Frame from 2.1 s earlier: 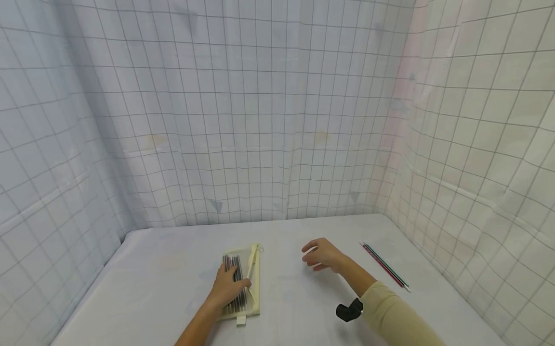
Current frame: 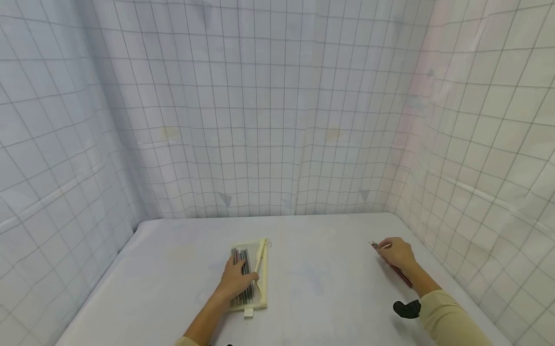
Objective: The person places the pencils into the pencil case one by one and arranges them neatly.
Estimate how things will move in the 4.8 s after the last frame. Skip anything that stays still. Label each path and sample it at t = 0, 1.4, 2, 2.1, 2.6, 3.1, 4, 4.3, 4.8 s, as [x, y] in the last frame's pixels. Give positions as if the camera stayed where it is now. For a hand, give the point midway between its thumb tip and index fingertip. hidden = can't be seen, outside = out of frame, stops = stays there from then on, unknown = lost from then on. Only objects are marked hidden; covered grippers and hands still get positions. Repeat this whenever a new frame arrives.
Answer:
red striped pencil: [392, 264] [381, 261] [368, 259] [367, 259] [357, 259] [347, 261] [318, 265] [303, 268] [289, 271]
right hand: [369, 249] [365, 256] [351, 252] [350, 252] [341, 252] [332, 252] [305, 255] [290, 258] [276, 261]

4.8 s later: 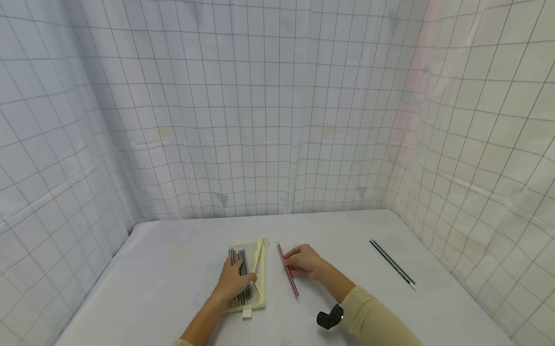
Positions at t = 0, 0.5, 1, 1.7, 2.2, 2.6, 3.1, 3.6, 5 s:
red striped pencil: [288, 271] [276, 273] [257, 274] [250, 277] stops
right hand: [274, 261] [261, 264] [248, 266] [246, 265] [246, 265] [251, 261] [264, 255] [285, 251] [332, 246]

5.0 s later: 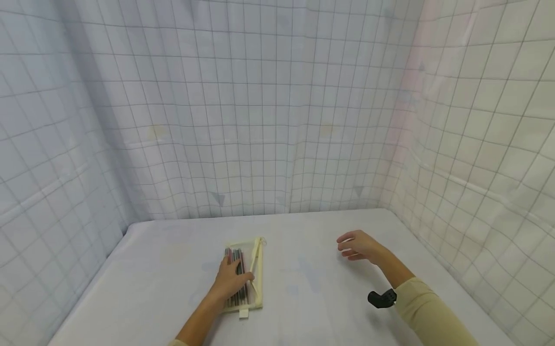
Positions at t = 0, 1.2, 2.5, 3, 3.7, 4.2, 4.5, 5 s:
black striped pencil: hidden [389, 263] [379, 260] [355, 260] [326, 261] [307, 265] [294, 268] [277, 272]
right hand: [330, 245] [370, 248] [360, 247] [340, 245] [312, 247] [292, 250] [280, 254] [262, 259]

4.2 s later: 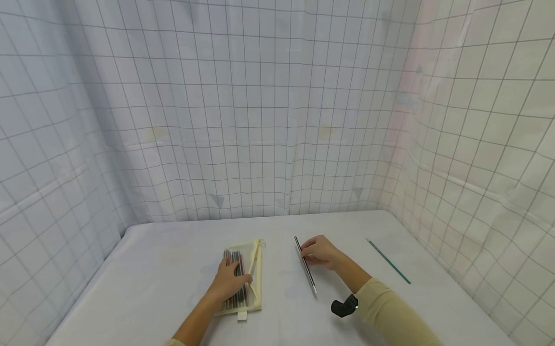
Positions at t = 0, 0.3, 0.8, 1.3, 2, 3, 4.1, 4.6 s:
black striped pencil: [306, 266] [294, 270] [276, 274] [259, 277] [247, 278] [245, 277] [245, 277] hidden
right hand: [291, 252] [279, 255] [261, 261] [245, 263] [239, 267] [261, 261] [304, 248] [328, 242]

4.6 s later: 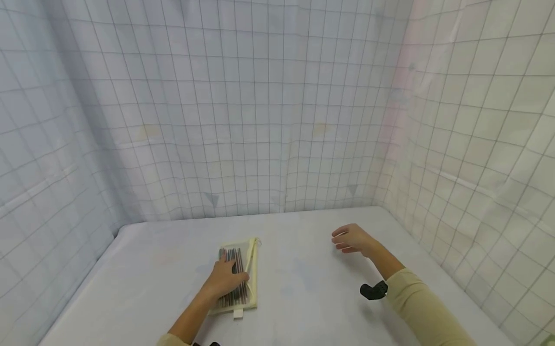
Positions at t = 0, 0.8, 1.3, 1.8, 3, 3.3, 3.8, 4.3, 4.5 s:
green striped pencil: [383, 256] [383, 256] [383, 256] [382, 254] [336, 253] [323, 256] [298, 264] [280, 269] [272, 272]
right hand: [324, 239] [359, 236] [368, 250] [366, 247] [322, 243] [310, 247] [284, 255] [266, 261] [258, 264]

